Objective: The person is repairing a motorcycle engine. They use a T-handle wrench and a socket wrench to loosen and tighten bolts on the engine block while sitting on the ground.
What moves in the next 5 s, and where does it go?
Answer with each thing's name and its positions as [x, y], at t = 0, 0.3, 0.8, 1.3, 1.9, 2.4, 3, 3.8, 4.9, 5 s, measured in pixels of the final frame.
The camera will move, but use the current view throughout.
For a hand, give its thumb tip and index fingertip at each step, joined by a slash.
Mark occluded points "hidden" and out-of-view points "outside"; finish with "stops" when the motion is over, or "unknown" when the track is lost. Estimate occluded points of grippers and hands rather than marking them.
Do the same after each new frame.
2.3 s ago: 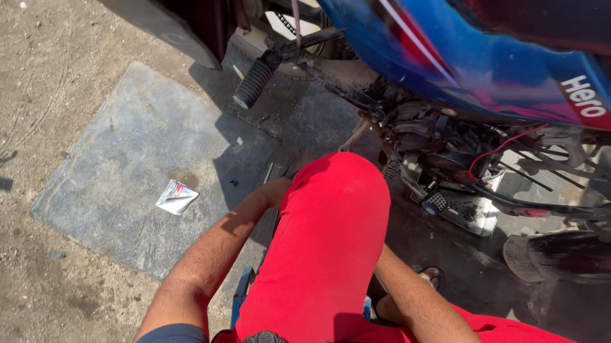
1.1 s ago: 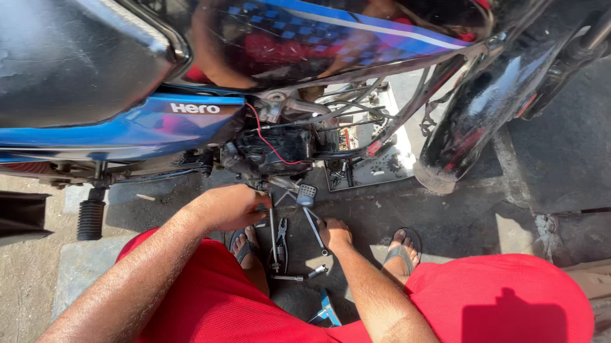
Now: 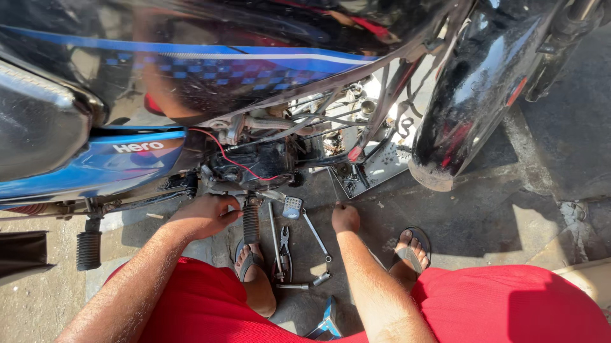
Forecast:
thin dark T-handle wrench: [336, 191] [329, 194] [319, 198] hidden hidden hidden hidden hidden hidden hidden
left hand: [240, 215]/[237, 210] [256, 215]/[239, 212] [266, 217]/[241, 215] [146, 273]/[145, 256] [86, 332]/[87, 316] [89, 334]/[90, 317] [88, 325]/[95, 311] [88, 327]/[92, 313] [98, 311]/[99, 301] [100, 308]/[101, 296]
right hand: [337, 198]/[339, 204] [330, 210]/[333, 215] [330, 220]/[332, 223] [315, 164]/[316, 164] [274, 143]/[275, 147] [278, 146]/[281, 149] [276, 149]/[279, 151] [273, 160]/[278, 160] [289, 182]/[293, 183] [286, 182]/[290, 183]

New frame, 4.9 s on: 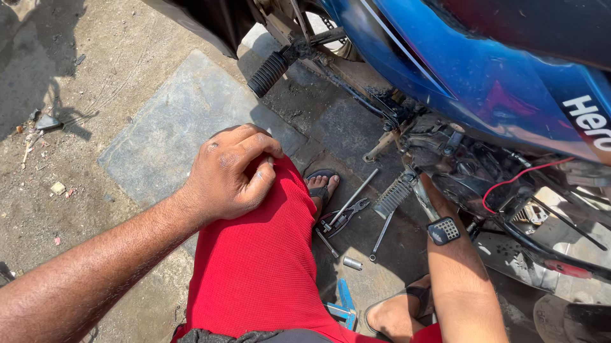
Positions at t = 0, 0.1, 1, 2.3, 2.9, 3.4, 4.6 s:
thin dark T-handle wrench: hidden hidden hidden [393, 231] [413, 253] stops
long silver T-handle socket wrench: hidden hidden hidden hidden [393, 283] [375, 310] [464, 251]
red wire: [503, 183] [503, 183] [503, 183] [503, 183] [503, 183] [605, 242] outside
left hand: [266, 166]/[273, 156] [273, 167]/[280, 155] [273, 165]/[282, 156] [356, 228]/[359, 213] [411, 232]/[411, 219] [588, 222]/[585, 222] [457, 288]/[444, 264]
right hand: [420, 171]/[418, 174] [419, 170]/[418, 172] [447, 229]/[456, 225] [396, 234]/[407, 232] [400, 310]/[403, 328] outside [409, 292]/[419, 282]

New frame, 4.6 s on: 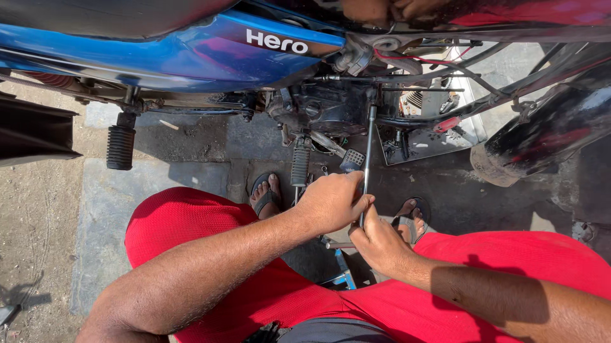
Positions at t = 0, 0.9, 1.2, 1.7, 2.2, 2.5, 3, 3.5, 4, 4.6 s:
long silver T-handle socket wrench: [368, 167] [363, 167] [362, 161] [365, 161] [369, 161] [362, 162] [366, 161] [359, 188] [360, 167] [360, 168]
left hand: [372, 200]/[358, 189] [373, 255]/[329, 240] [350, 236]/[340, 220] [344, 235]/[340, 226] [381, 227]/[378, 208] [376, 211]/[395, 230] [308, 220]/[332, 239] [380, 143]/[386, 118] [387, 123]/[383, 108] [390, 119]/[384, 98]
right hand: [356, 227]/[362, 213] [343, 220]/[347, 200] [351, 222]/[356, 232] [362, 220]/[365, 225] [367, 235]/[373, 223] [348, 189]/[354, 191] [354, 179]/[352, 189] [351, 171]/[347, 175] [350, 173]/[346, 180] [355, 180]/[352, 177]

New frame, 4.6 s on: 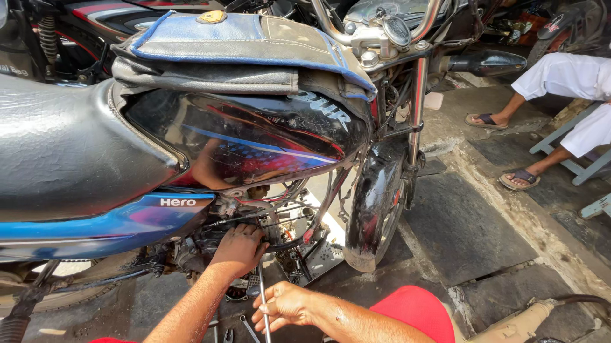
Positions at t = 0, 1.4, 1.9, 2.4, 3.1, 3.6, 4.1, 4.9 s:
long silver T-handle socket wrench: [263, 293] [259, 292] [237, 290] [238, 288] [235, 288] [239, 288] stops
left hand: [267, 245]/[260, 234] [229, 258]/[225, 253] [243, 332]/[215, 328] outside outside outside/[243, 336] [247, 332]/outside [187, 332]/[203, 342]
right hand: [261, 306]/[258, 305] [255, 311]/[255, 319] [234, 300]/[226, 309] [240, 299]/[226, 299] outside [248, 341]/outside [236, 305]/[236, 312] [244, 310]/[240, 306]

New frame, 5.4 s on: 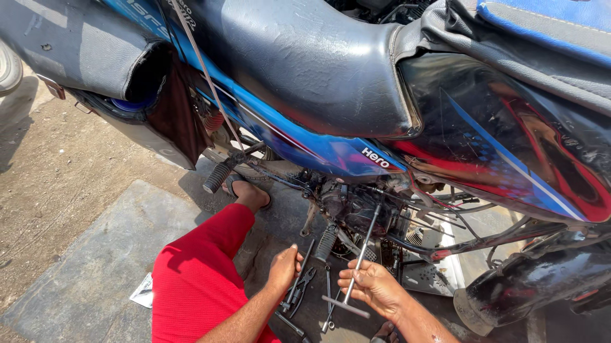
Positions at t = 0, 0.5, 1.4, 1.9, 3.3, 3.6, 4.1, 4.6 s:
long silver T-handle socket wrench: [363, 252] [360, 254] [360, 251] [359, 251] [358, 252] [347, 250] [342, 238] [341, 233]
left hand: [294, 245]/[300, 260] [314, 232]/[317, 237] [319, 127]/[356, 95] [321, 167]/[396, 112] [321, 165]/[337, 163] [330, 223]/[337, 223] [360, 289]/[354, 278] [349, 262]/[348, 258]
right hand: [356, 271]/[352, 268] [352, 272]/[350, 268] [352, 270]/[347, 263] [349, 272]/[347, 268] [348, 272]/[343, 264] [338, 272]/[332, 264] [329, 255]/[326, 248] [333, 254]/[323, 247]

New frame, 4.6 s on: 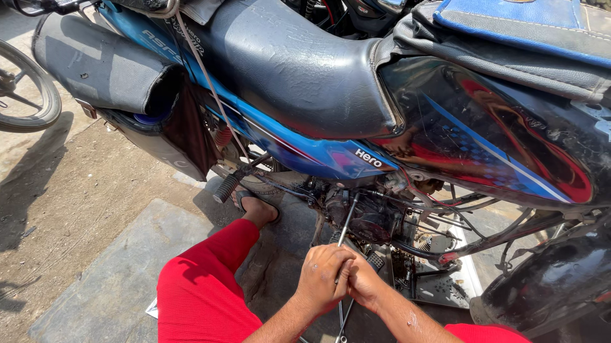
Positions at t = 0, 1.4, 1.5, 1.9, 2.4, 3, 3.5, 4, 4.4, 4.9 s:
left hand: [349, 260]/[349, 257] [305, 260]/[305, 256] [302, 260]/[304, 259] [348, 294]/[351, 310] [311, 267]/[327, 270] [309, 274]/[320, 265] [331, 289]/[345, 289] [325, 280]/[339, 279] [313, 313]/[320, 310] [274, 210]/[264, 206]
right hand: [337, 258]/[328, 252] [317, 276]/[326, 288] [316, 275]/[316, 283] [325, 264]/[321, 271] [327, 250]/[327, 262] [332, 240]/[327, 252] [334, 238]/[333, 251] [339, 231]/[336, 243] [342, 232]/[337, 241] [341, 235]/[335, 236]

